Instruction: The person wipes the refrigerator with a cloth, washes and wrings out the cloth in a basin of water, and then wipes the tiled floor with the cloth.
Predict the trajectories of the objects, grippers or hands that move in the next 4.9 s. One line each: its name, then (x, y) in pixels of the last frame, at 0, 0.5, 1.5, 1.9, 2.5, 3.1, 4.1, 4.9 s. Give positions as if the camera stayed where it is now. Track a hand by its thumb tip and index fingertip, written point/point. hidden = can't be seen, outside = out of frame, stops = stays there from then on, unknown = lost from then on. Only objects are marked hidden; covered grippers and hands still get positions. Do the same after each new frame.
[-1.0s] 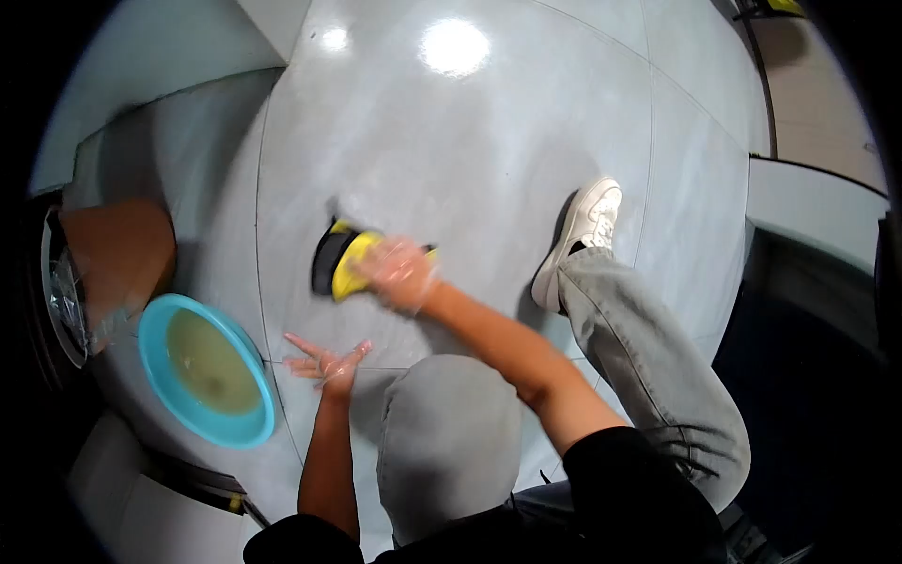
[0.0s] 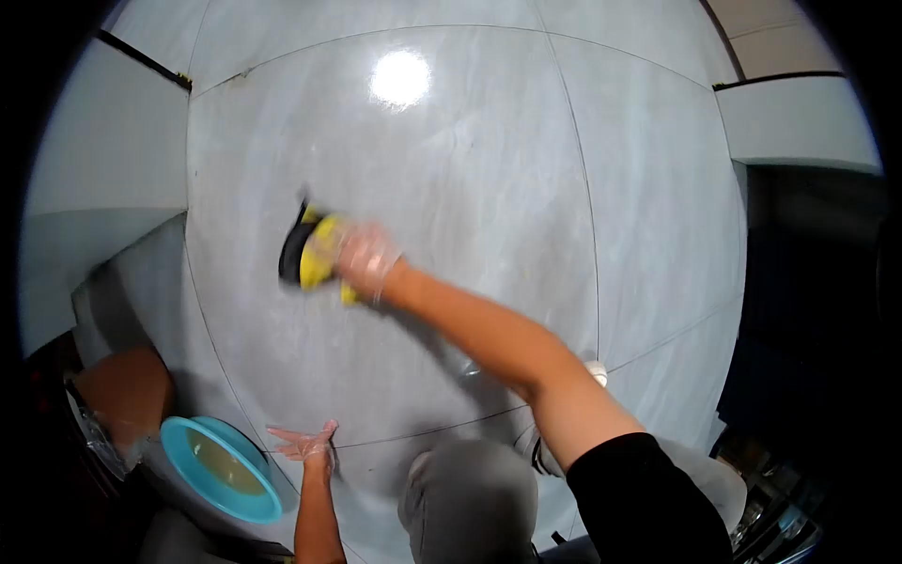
yellow and black cloth: (311, 251) (633, 194) (609, 246) (332, 397) (598, 310) (429, 362) (417, 369) (520, 382)
left hand: (334, 425)/(268, 431) (330, 422)/(268, 432) (324, 415)/(266, 428) (319, 420)/(267, 424) (370, 482)/(302, 475) stops
right hand: (359, 264)/(333, 242) (618, 202)/(630, 188) (597, 260)/(608, 237) (351, 395)/(336, 384) (574, 319)/(584, 307) (453, 383)/(445, 367) (450, 377)/(417, 356) (504, 410)/(527, 369)

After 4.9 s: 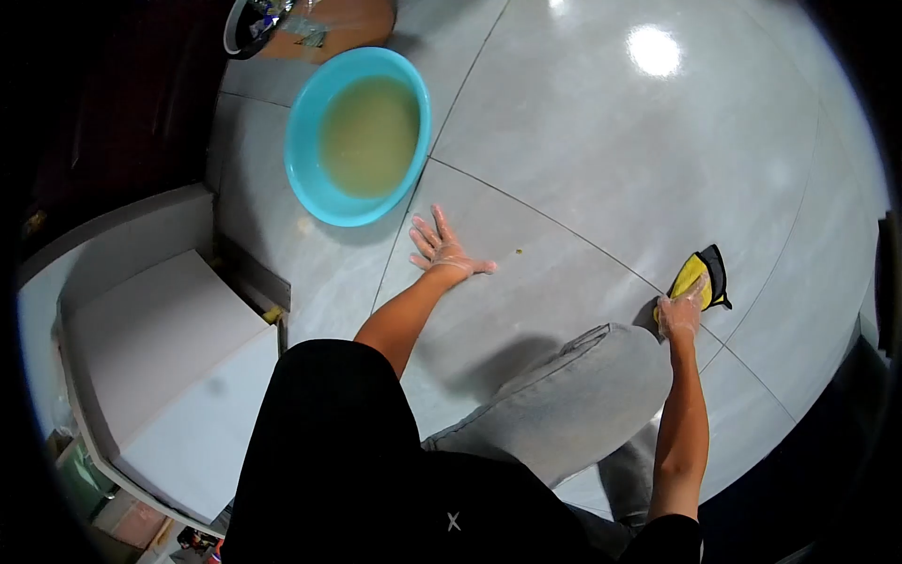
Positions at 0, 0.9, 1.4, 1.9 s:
yellow and black cloth: (696, 281) (704, 281) (705, 282) (677, 364)
left hand: (493, 270)/(431, 209) (488, 264)/(448, 205) (529, 316)/(541, 274) (607, 306)/(649, 278)
right hand: (664, 298)/(708, 275) (676, 315)/(707, 271) (676, 311)/(708, 274) (672, 385)/(683, 364)

